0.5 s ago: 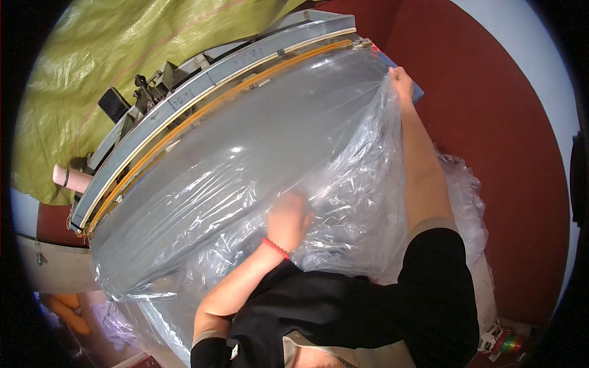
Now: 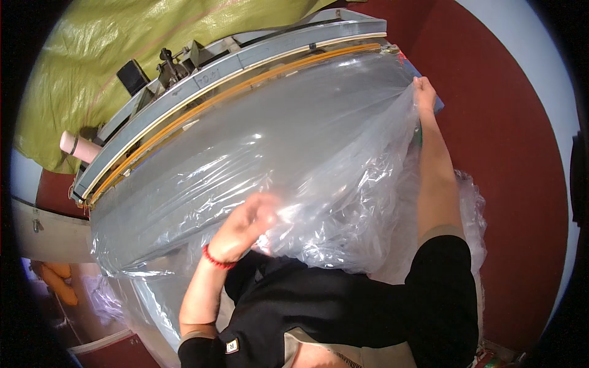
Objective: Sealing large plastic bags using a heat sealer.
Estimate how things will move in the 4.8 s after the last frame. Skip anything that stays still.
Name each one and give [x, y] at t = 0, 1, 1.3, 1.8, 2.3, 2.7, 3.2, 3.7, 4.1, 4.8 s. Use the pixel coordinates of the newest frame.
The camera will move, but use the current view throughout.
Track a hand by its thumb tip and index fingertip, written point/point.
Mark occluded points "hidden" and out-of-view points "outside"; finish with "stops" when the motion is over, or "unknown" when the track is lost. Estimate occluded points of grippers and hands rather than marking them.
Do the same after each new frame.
large clear plastic bag: [318, 189] [283, 204] [286, 213] [292, 206] [257, 220] [213, 210] [264, 210] [247, 208] [255, 196] [248, 174]
left hand: [275, 218]/[277, 209] [207, 245]/[208, 236] [244, 248]/[234, 239] [253, 226]/[246, 218] [138, 281]/[135, 269] [70, 250]/[61, 243] [141, 239]/[134, 224] [141, 200]/[137, 195] [113, 197]/[115, 195] [106, 184]/[108, 189]
right hand: [415, 78]/[418, 82] [419, 79]/[421, 82] [413, 75]/[416, 81] [416, 76]/[420, 81] [420, 80]/[423, 84] [422, 78]/[424, 83] [421, 77]/[424, 84] [450, 78]/[449, 75] [439, 75]/[440, 78] [371, 47]/[374, 51]

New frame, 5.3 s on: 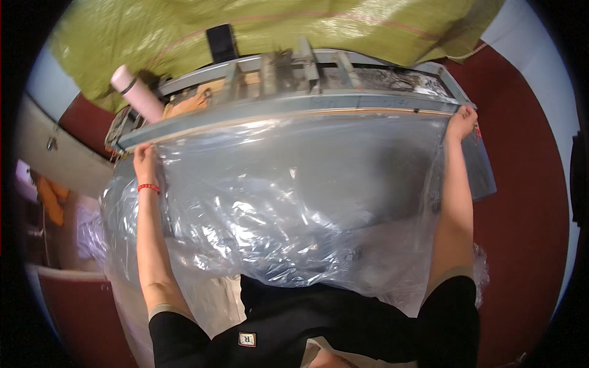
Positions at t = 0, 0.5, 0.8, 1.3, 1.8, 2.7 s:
large clear plastic bag: [299, 202] [272, 217] [331, 231] [336, 223] [324, 235] [321, 209]
left hand: [150, 146]/[150, 145] [143, 200]/[137, 199] [246, 244]/[239, 208] [175, 212]/[169, 194] [183, 187]/[180, 192] [161, 160]/[164, 159]
right hand: [462, 106]/[466, 106] [350, 138]/[353, 139] [461, 160]/[462, 162] [472, 167]/[473, 170] [471, 165]/[472, 168] [465, 140]/[463, 141]

